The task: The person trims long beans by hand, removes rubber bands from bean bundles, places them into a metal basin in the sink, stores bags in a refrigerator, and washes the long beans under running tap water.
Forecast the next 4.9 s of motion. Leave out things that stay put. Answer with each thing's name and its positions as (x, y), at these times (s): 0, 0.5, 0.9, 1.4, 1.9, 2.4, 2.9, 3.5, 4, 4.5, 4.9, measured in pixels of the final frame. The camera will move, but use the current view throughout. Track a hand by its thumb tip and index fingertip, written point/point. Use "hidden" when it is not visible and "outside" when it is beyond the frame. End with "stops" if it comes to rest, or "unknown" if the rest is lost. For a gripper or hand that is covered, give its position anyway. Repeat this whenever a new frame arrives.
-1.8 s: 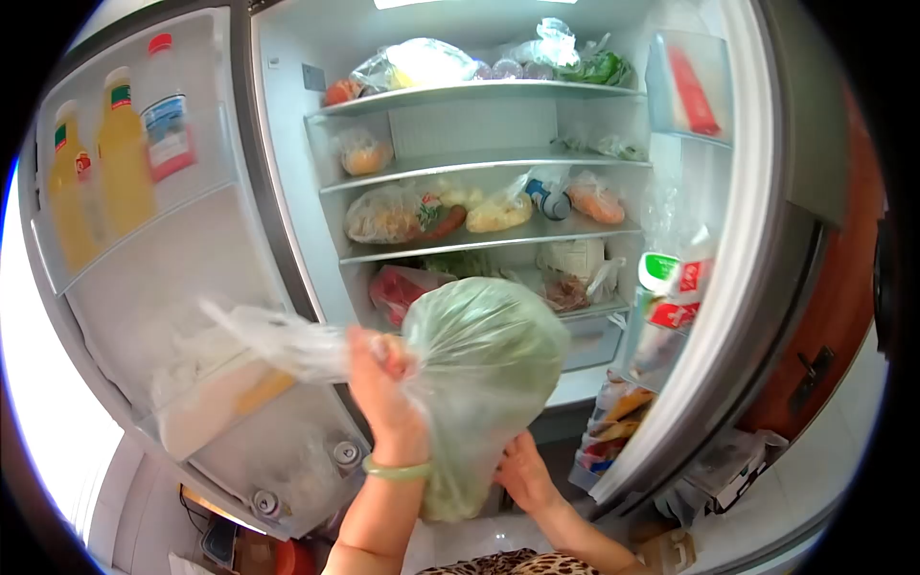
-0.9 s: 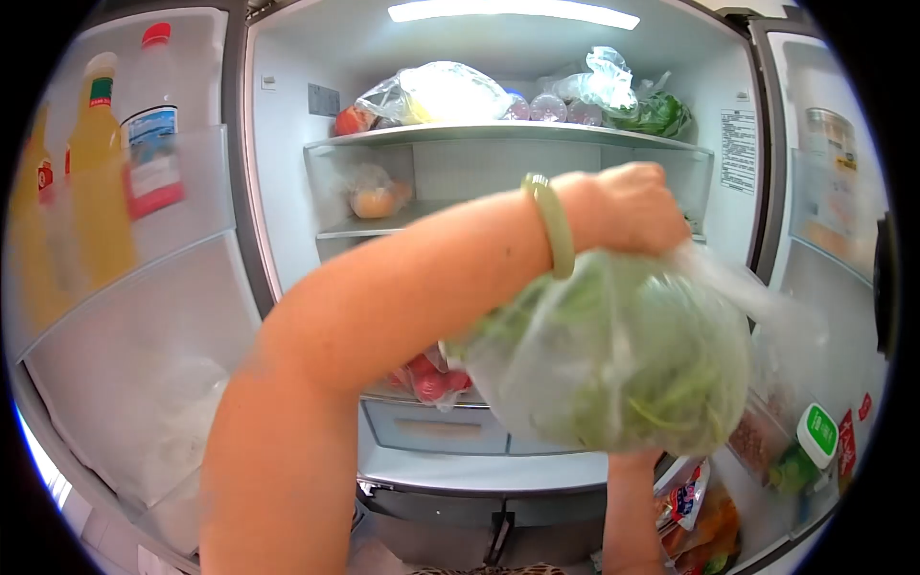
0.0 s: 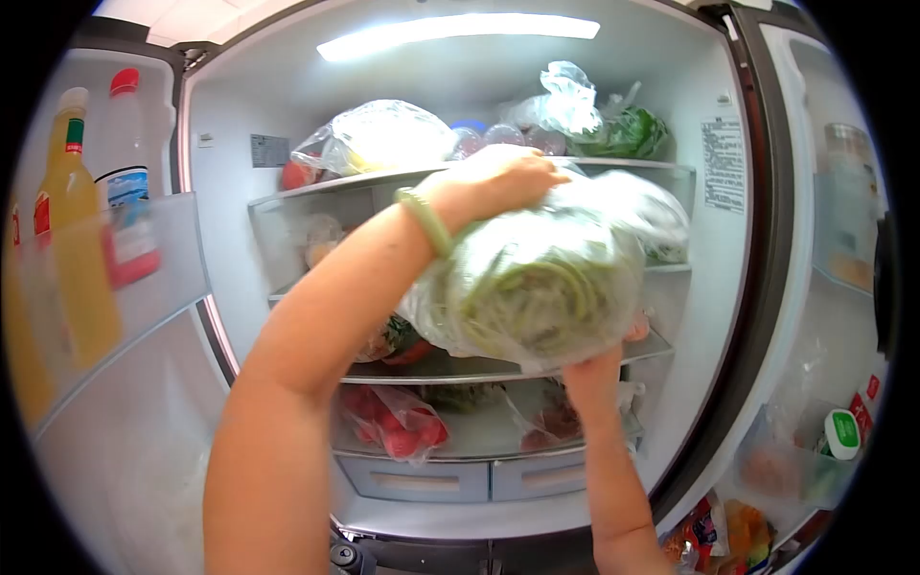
plastic bag of long beans: (539, 280) (510, 246) (483, 241) (461, 229) (417, 231) (439, 229) (437, 229) (505, 226) (500, 227) (476, 230) (481, 232)
plastic bag of pale yellow cabbage: (381, 139) (381, 139) (381, 139) (381, 139) (390, 143) (402, 130) (408, 115) (409, 139) (392, 143) stops
left hand: (543, 189)/(560, 185) (522, 171)/(531, 173) (527, 172)/(519, 147) (478, 257)/(480, 220) (499, 250)/(478, 210) (483, 263)/(482, 219) (490, 269)/(479, 232) (485, 263)/(489, 231) (488, 269)/(486, 226) (492, 273)/(482, 225) unknown
right hand: (563, 335)/(587, 295) (517, 315)/(493, 293) (539, 255)/(535, 222) (548, 236)/(548, 223) (333, 173)/(354, 113) (423, 91)/(421, 89) (419, 75)/(424, 64) (369, 152)/(372, 144) (329, 155)/(348, 126) (527, 119)/(540, 105) (593, 116)/(571, 98)

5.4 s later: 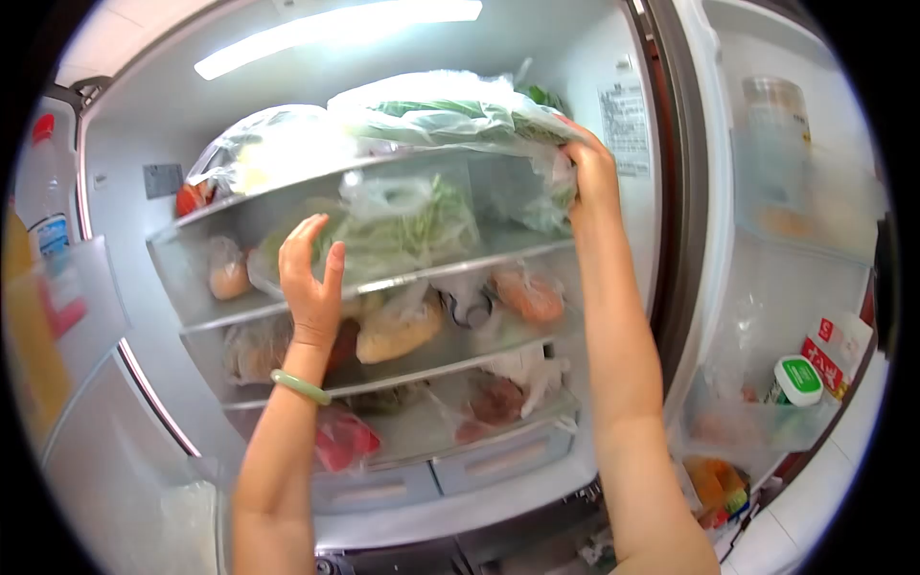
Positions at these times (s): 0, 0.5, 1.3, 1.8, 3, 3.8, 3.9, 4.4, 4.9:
plastic bag of green onions: (453, 115) (464, 476) hidden hidden outside outside outside (323, 559) (316, 559)
refrigerator door with red stickers: (86, 388) (86, 388) (86, 388) (126, 547) (240, 429) (272, 422) stops
refrigerator door with snack bins: (776, 287) (776, 287) (776, 287) (741, 335) (741, 357) (760, 412) (754, 418) (747, 423) (738, 421)
left hand: (342, 246)/(323, 220) (460, 488)/(459, 454) unknown
right hand: (564, 143)/(552, 118) outside/(484, 557) (711, 534)/(710, 527) (716, 543)/(724, 522) (775, 513)/(770, 494) (715, 571)/(724, 550) (717, 569)/(725, 549) (771, 538)/(779, 522) (494, 423)/(489, 409)

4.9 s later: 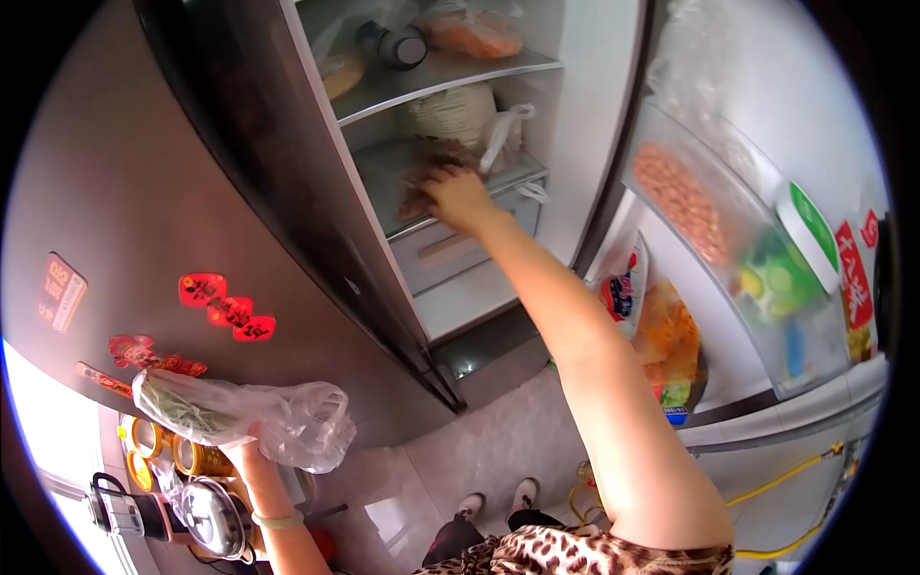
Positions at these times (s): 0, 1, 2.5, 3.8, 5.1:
plastic bag of green onions: (241, 417) (240, 422) (322, 441) hidden hidden
plastic bag of reddish-brown meat: (431, 180) (424, 182) (421, 231) hidden hidden
left hand: (245, 419)/(226, 395) (236, 428)/(218, 401) (313, 446)/(311, 423) unknown
right hand: (433, 194)/(425, 178) (429, 187)/(437, 162) (474, 523)/(478, 501) unknown

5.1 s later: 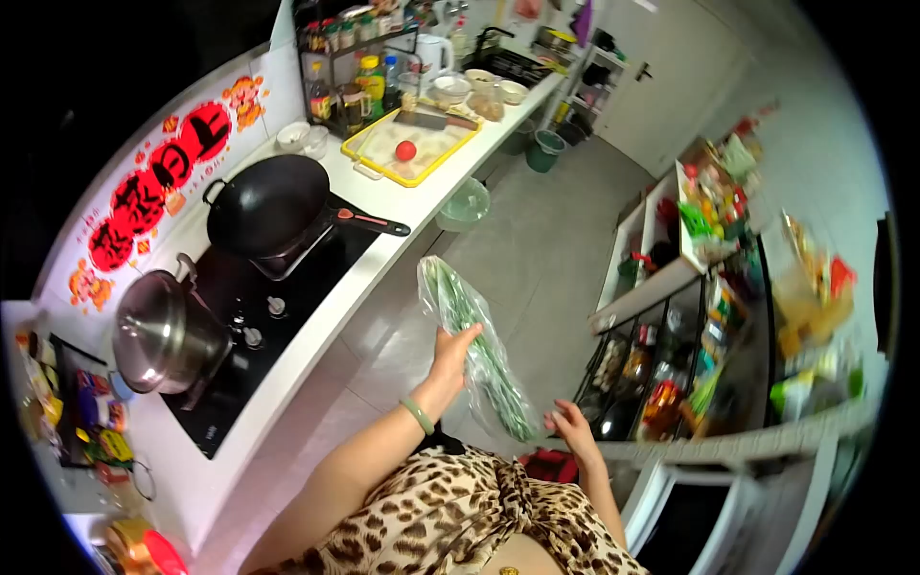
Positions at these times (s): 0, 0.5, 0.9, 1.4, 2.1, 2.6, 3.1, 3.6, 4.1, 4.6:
plastic bag of green onions: (477, 345) (451, 214) (391, 200) (387, 177) stops
black faucet lever: (506, 33) (506, 33) (506, 33) (506, 33) (506, 33) (506, 33) (487, 31) stops
left hand: (479, 328)/(469, 315) (448, 191)/(426, 192) (391, 187)/(352, 189) (476, 92)/(482, 96) (527, 67)/(532, 68) (523, 70)/(519, 74) (493, 67)/(500, 66) (496, 81)/(497, 79) (489, 94)/(484, 102) (491, 99)/(488, 102)
right hand: (554, 414)/(555, 404) (602, 368)/(603, 374) (620, 232)/(618, 233) (598, 198)/(595, 201) (577, 116)/(578, 122) (515, 52)/(512, 54) (492, 31)/(489, 36) (496, 73)/(499, 76) (495, 101)/(487, 100) (500, 99)/(491, 101)

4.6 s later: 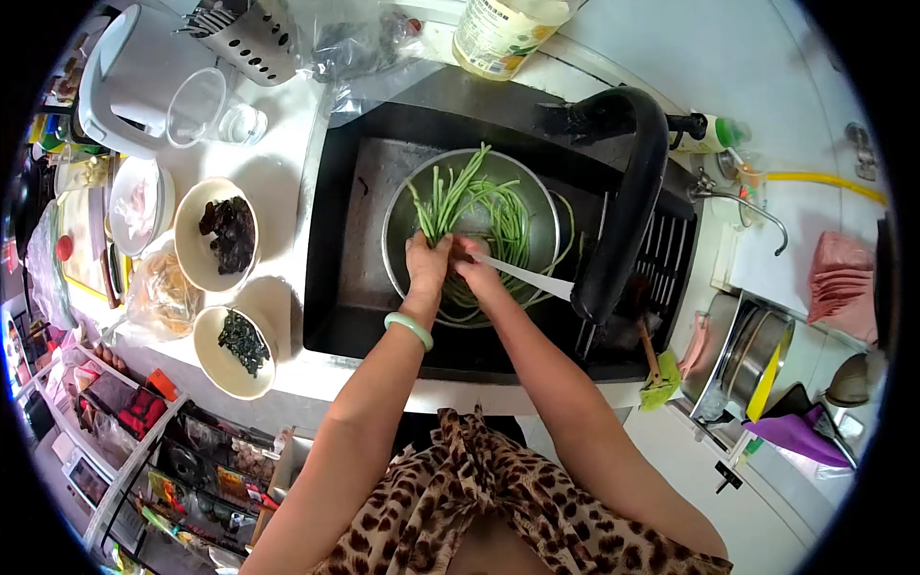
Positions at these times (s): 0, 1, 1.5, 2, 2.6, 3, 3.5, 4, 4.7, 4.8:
bunch of green long beans: (467, 216) (465, 238) (524, 278) (548, 284) (556, 283) (550, 282) (537, 269) (542, 275) (525, 284) (518, 278)
left hand: (440, 238)/(431, 231) (458, 287)/(461, 263) (537, 328)/(538, 325) (553, 328)/(556, 325) (550, 309)/(550, 301) (548, 308)/(545, 305) (545, 300)/(540, 298) (552, 306)/(545, 305) (574, 331)/(562, 318) (552, 330)/(541, 322)
right hand: (450, 264)/(451, 237) (463, 279)/(470, 267) (582, 329)/(582, 307) (588, 333)/(585, 348) (607, 322)/(597, 311) (596, 309)/(581, 324) (653, 310)/(641, 318) (688, 311)/(681, 317) (667, 313)/(657, 340) (717, 344)/(706, 365)

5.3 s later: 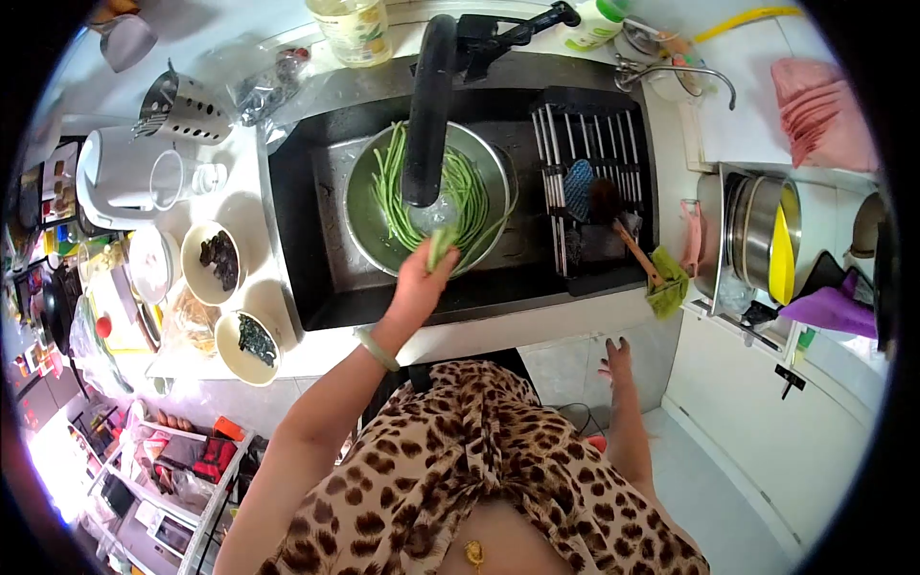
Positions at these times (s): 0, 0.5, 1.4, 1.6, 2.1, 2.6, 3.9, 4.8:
bunch of green long beans: (431, 218) (416, 219) (407, 207) (410, 208) (429, 202) (414, 196) (404, 201) (401, 208)
left hand: (455, 257)/(453, 253) (364, 175)/(370, 178) (494, 221)/(496, 216) (487, 231)/(487, 222) (399, 155)/(389, 147) (403, 171)/(399, 160) (413, 172)/(409, 170) (412, 189)/(420, 191)
right hand: (609, 341)/(616, 338) (539, 225)/(535, 216) (495, 215)/(492, 205) (497, 224)/(497, 224) (467, 178)/(463, 176) (442, 137)/(436, 142) (420, 164)/(420, 177) (407, 177)/(426, 185)

